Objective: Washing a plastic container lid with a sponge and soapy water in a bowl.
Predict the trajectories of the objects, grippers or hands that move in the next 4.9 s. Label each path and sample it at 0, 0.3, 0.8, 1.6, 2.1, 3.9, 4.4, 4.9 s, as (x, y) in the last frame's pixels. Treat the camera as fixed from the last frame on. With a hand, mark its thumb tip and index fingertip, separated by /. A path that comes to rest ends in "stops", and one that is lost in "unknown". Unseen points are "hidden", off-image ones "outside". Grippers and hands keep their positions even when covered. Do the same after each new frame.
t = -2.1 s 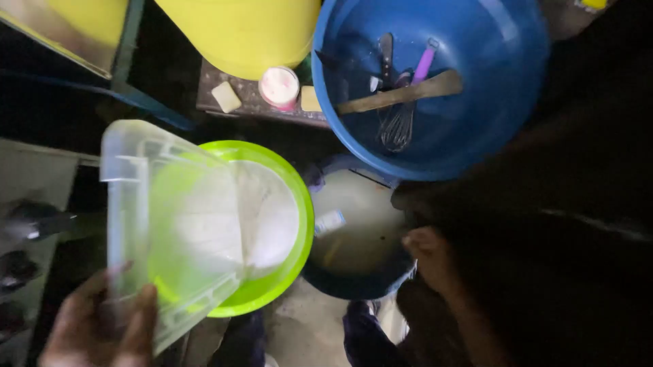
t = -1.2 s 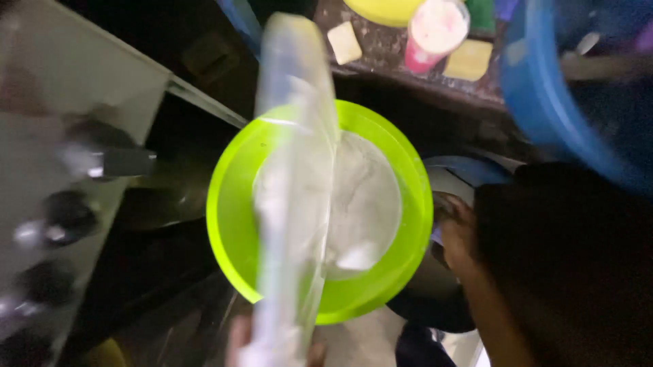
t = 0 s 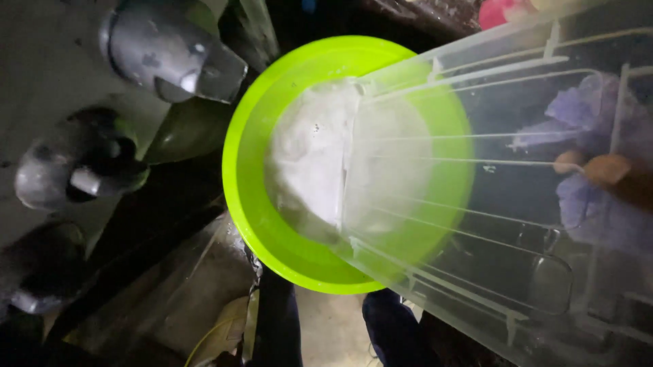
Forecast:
clear plastic container lid: (510, 183) (509, 178) (513, 221) (388, 235) (319, 284) hidden hidden (253, 302)
purple sponge cloth: (592, 158) (575, 168) (617, 245) (506, 257) (513, 243) (206, 333) (160, 269) (339, 182)
right hand: (566, 180)/(580, 187) (611, 147)/(596, 166) (651, 208)/(613, 214) (513, 215)/(497, 234) (521, 197)/(512, 232) outside (188, 312)/(170, 305) (346, 182)/(330, 182)

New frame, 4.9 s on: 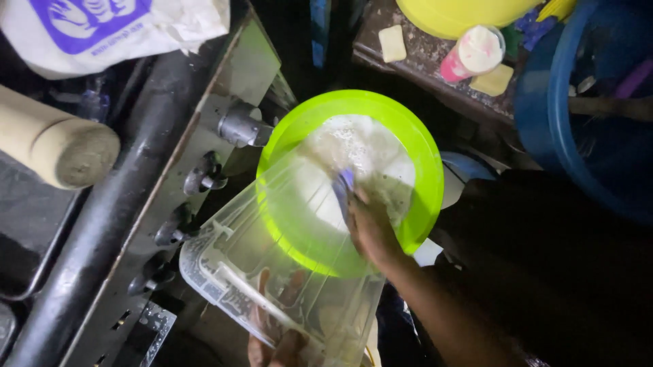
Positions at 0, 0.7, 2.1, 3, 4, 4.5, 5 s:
clear plastic container lid: (286, 265) (286, 261) (290, 265) (301, 253) (308, 300) (335, 315) (326, 313)
purple sponge cloth: (345, 190) (345, 242) (293, 303) (374, 207) (388, 199) (404, 248) (369, 203)
left hand: (304, 337)/(264, 274) (284, 315)/(283, 287) (297, 340)/(247, 288) (235, 291)/(222, 261) (263, 299)/(240, 256) (288, 320)/(274, 280) (271, 304)/(276, 272)
right hand: (349, 189)/(339, 190) (359, 260)/(352, 256) (310, 313)/(301, 306) (376, 201)/(375, 185) (394, 194)/(389, 183) (404, 256)/(410, 223) (366, 205)/(369, 190)

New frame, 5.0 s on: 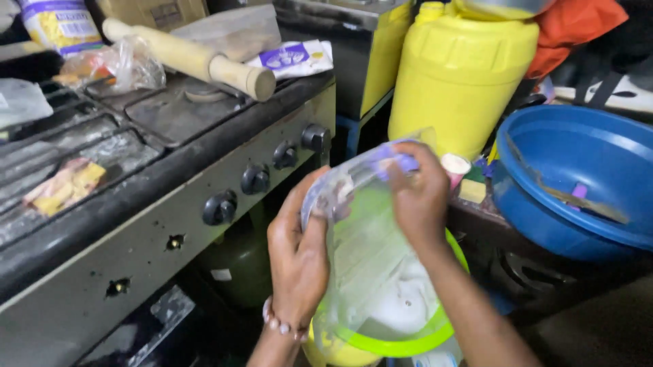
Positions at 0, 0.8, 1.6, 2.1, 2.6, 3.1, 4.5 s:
clear plastic container lid: (367, 234) (371, 239) (357, 236) (351, 231) (389, 203) (369, 188) (360, 201)
purple sponge cloth: (394, 163) (433, 120) (447, 150) (447, 199) (472, 82) (335, 96) (344, 97)
left hand: (321, 197)/(329, 172) (288, 214)/(299, 172) (292, 227)/(299, 185) (268, 224)/(269, 182) (333, 222)/(338, 182) (336, 188)/(329, 130) (330, 200)/(325, 150)
right hand: (392, 164)/(392, 148) (430, 118)/(422, 99) (449, 134)/(449, 143) (445, 190)/(440, 180) (466, 85)/(462, 76) (322, 105)/(331, 96) (359, 112)/(343, 100)

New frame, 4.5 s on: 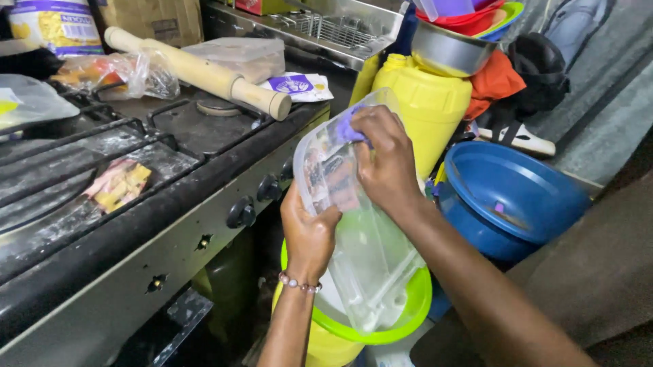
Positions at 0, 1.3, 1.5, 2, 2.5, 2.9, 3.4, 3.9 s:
clear plastic container lid: (362, 209) (378, 234) (379, 237) (338, 202) (349, 189) (365, 252) (364, 233) (360, 220)
purple sponge cloth: (349, 128) (411, 142) (410, 147) (414, 199) (434, 188) (425, 159) (334, 158) (308, 164)
left hand: (337, 208)/(336, 168) (351, 228)/(347, 188) (348, 224)/(344, 186) (316, 209)/(296, 171) (308, 211)/(272, 155) (307, 218)/(314, 180) (338, 227)/(329, 186) (318, 216)/(309, 183)
right hand: (359, 141)/(350, 131) (418, 140)/(416, 143) (420, 150)/(416, 152) (407, 194)/(414, 202) (435, 184)/(434, 182) (429, 158)/(422, 150) (334, 158)/(339, 156) (315, 157)/(319, 154)

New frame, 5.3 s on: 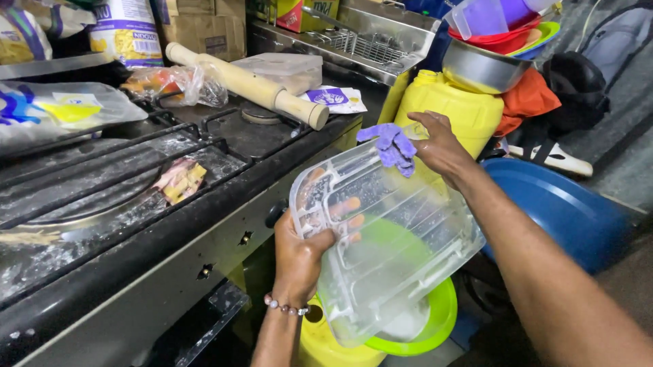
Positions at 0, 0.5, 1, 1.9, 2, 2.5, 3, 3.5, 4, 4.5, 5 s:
clear plastic container lid: (386, 232) (396, 232) (422, 264) (409, 258) (410, 258) (399, 256) (417, 268) (401, 250) (388, 203) (411, 232) (404, 226)
purple sponge cloth: (391, 146) (428, 140) (440, 133) (406, 150) (406, 157) (373, 175) (369, 173) (373, 209) (383, 291) (397, 169) (384, 189)
left hand: (348, 233)/(324, 174) (356, 234)/(329, 178) (330, 258)/(358, 216) (359, 248)/(337, 181) (362, 248)/(341, 184) (353, 230)/(329, 181) (369, 231)/(350, 182) (363, 233)/(342, 182) (341, 202)/(333, 178) (355, 207)/(352, 185) (357, 212)/(353, 191)
right hand: (391, 140)/(406, 116) (426, 132)/(443, 132) (439, 125)/(448, 115) (417, 153)/(422, 144) (420, 156)/(423, 152) (380, 190)/(382, 182) (389, 179)/(381, 174) (389, 221)/(380, 218) (390, 298)/(385, 294) (399, 174)/(393, 161) (369, 219)/(378, 182)

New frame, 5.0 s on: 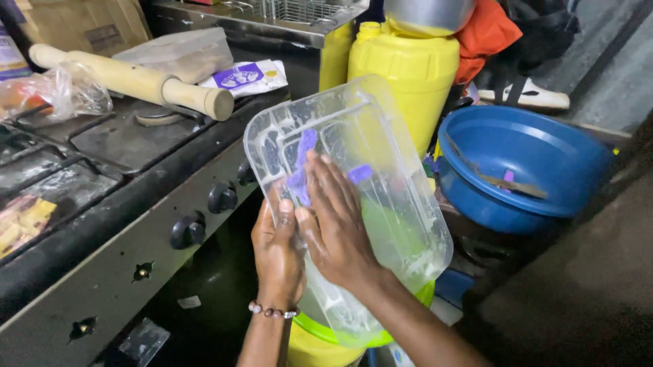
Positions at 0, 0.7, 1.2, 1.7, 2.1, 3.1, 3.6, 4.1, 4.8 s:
clear plastic container lid: (349, 206) (335, 191) (319, 171) (350, 198) (354, 265) (370, 252) (363, 238) (367, 251) (382, 239)
purple sponge cloth: (314, 170) (341, 173) (407, 224) (442, 221) (442, 211) (352, 206) (303, 251) (406, 184) (303, 229)
left hand: (288, 204)/(287, 177) (288, 211)/(293, 184) (270, 206)/(284, 184) (334, 249)/(309, 204) (315, 271)/(311, 217) (319, 240)/(327, 205) (281, 228)/(303, 194) (300, 235)/(319, 203) (293, 231)/(315, 200)
right hand: (303, 208)/(306, 163) (331, 211)/(341, 168) (399, 236)/(404, 232) (430, 225)/(442, 221) (435, 224)/(442, 200) (356, 234)/(353, 191) (331, 288)/(304, 248) (410, 195)/(406, 163) (330, 268)/(301, 228)

